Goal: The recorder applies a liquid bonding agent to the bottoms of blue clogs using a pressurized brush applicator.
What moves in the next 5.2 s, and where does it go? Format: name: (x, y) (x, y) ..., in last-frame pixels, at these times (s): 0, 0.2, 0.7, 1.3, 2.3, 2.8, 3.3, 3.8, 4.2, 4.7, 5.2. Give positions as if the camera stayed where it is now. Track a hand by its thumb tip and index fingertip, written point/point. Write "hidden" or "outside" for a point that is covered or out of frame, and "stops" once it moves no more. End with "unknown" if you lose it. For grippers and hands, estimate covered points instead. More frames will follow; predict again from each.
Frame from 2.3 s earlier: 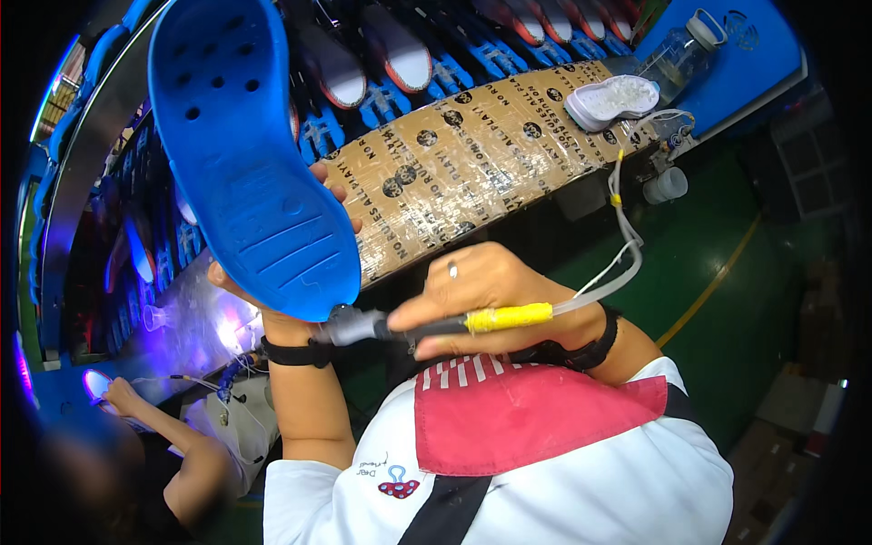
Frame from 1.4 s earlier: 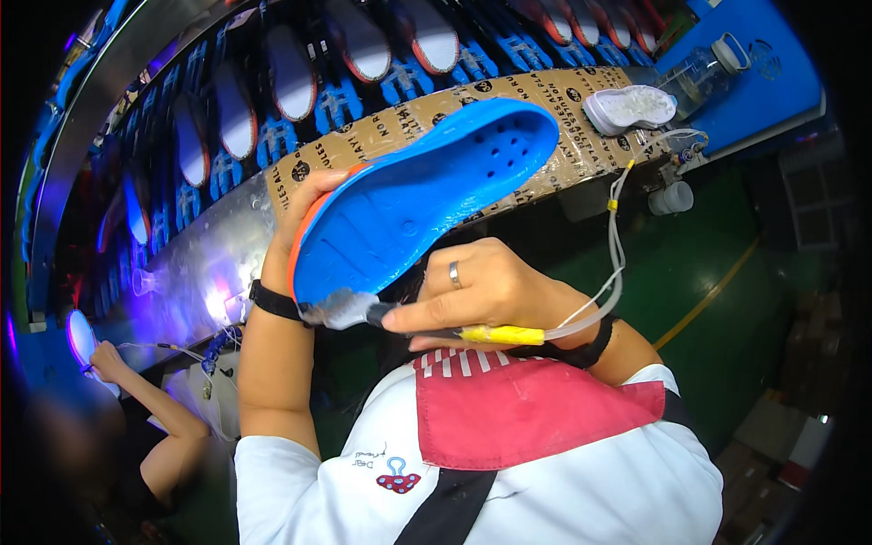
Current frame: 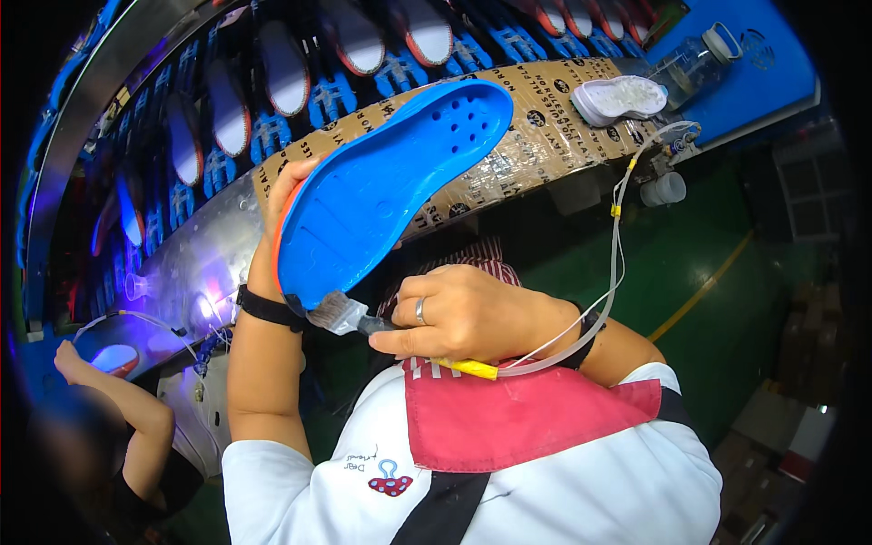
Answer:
blue shoe sole with orange trim: (381, 184) (370, 195) (391, 208) (355, 197) hidden hidden hidden hidden hidden hidden hidden
blue shoe sole with orange trim: hidden hidden hidden hidden hidden hidden hidden (323, 96) (432, 158) (377, 147) (304, 140)
glue brush with yellow-taped handle: (402, 341) (412, 327) (443, 229) (470, 199) (580, 223) (575, 223) (572, 218) (589, 188) (513, 161) (445, 273) (451, 305)
left hand: (313, 156)/(363, 147) (296, 170)/(335, 161) (312, 205)/(366, 186) (296, 232)/(363, 209) unknown
right hand: (411, 345)/(387, 336) (416, 342)/(393, 324) (426, 245)/(422, 222) (453, 211)/(451, 187) (570, 224)/(568, 208) (564, 224)/(563, 208) (567, 227)/(564, 208) (585, 197)/(575, 177) (476, 171)/(491, 130) (434, 262)/(426, 235) (423, 299)/(415, 268)

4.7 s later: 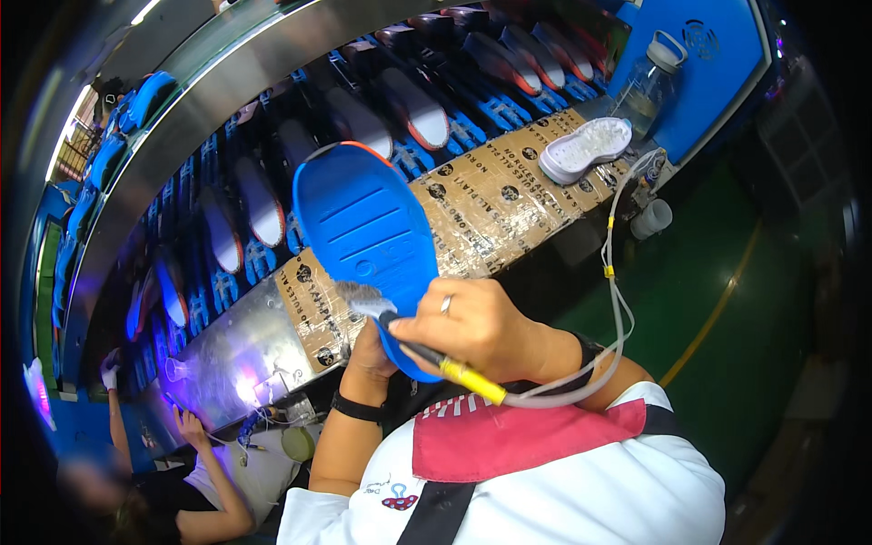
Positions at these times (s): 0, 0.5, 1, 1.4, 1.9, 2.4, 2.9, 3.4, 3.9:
blue shoe sole with orange trim: (375, 252) (318, 258) (282, 269) (276, 245) (419, 254) (423, 296) (398, 288) (332, 298) (354, 299)
glue brush with yellow-taped handle: (422, 347) (429, 368) (423, 369) (432, 381) (429, 368) (447, 377) (449, 346) (460, 318) (420, 316)
left hand: (373, 310)/(409, 281) (321, 310)/(382, 263) (279, 304)/(337, 252) (265, 293)/(341, 254) (360, 265)/(390, 278) (389, 294)/(396, 310) (358, 294)/(379, 305) (290, 318)/(339, 285) (311, 331)/(356, 293)
right hand: (417, 340)/(403, 325) (412, 366)/(398, 347) (411, 392)/(395, 366) (426, 402)/(408, 378) (428, 391)/(413, 376) (445, 392)/(429, 379) (452, 365)/(435, 348) (453, 341)/(442, 315) (404, 325)/(398, 306)

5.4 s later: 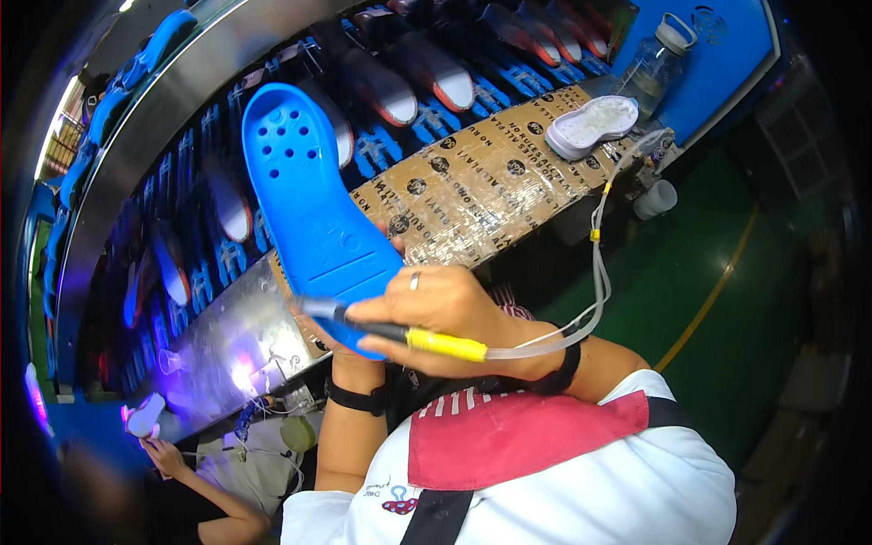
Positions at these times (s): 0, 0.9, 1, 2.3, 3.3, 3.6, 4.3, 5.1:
blue shoe sole with orange trim: (316, 218) (327, 218) (323, 220) (255, 229) (369, 224) (411, 260) (392, 297) (350, 298)
glue brush with yellow-taped handle: (392, 331) (363, 367) (365, 371) (409, 343) (435, 378) (422, 379) (433, 372) (439, 354)
left hand: (287, 302)/(345, 221) (303, 292)/(352, 239) (303, 292)/(352, 238) (232, 315)/(285, 214) (269, 267)/(332, 236) (321, 246)/(372, 237) (315, 269)/(353, 269) (287, 278)/(319, 273)
right hand: (368, 355)/(353, 326) (368, 355)/(349, 331) (370, 368)/(348, 346) (398, 362)/(380, 332) (433, 400)/(419, 385) (425, 389)/(406, 381) (433, 386)/(417, 375) (438, 364)/(423, 354)

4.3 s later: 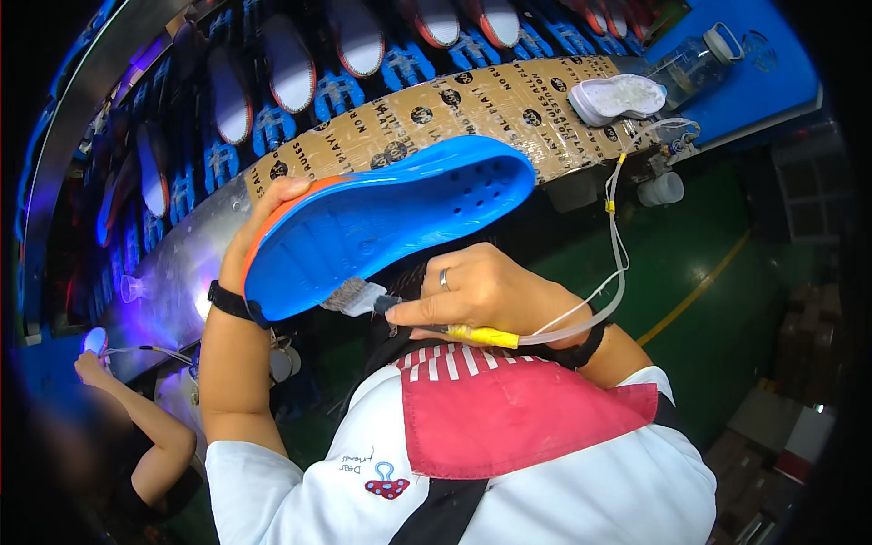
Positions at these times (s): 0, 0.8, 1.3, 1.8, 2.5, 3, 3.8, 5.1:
blue shoe sole with orange trim: (381, 225) (333, 220) (333, 226) (314, 213) (298, 204) (315, 209) (326, 215) (357, 186)
glue brush with yellow-taped handle: (420, 319) (428, 298) (431, 292) (449, 282) (476, 249) (512, 214) (488, 235) (528, 188)
left hand: (297, 181)/(340, 187) (262, 189)/(300, 188) (253, 194)/(298, 196) (221, 207)/(275, 196) (179, 243)/(235, 204) (198, 269)/(253, 228) (205, 261)/(264, 224) (284, 225)/(352, 195)
right hand: (418, 335)/(402, 320) (424, 309)/(411, 296) (429, 301)/(416, 282) (443, 300)/(435, 279) (457, 274)/(454, 240) (493, 231)/(502, 189) (467, 253)/(465, 223) (515, 198)/(510, 176)

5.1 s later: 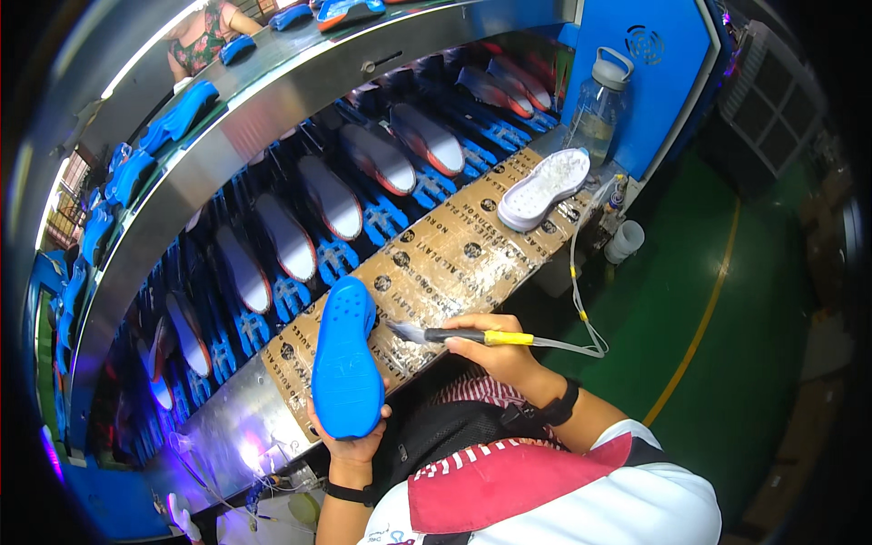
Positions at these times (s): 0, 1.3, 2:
blue shoe sole with orange trim: (346, 358) (263, 40) (263, 40)
glue brush with yellow-taped handle: (458, 335) (513, 327) (530, 312)
left hand: (303, 393)/(347, 362) (480, 469)/(531, 410) (214, 111)/(205, 73)
right hand: (448, 347)/(443, 329) (507, 330)/(501, 316) (522, 317)/(519, 303)

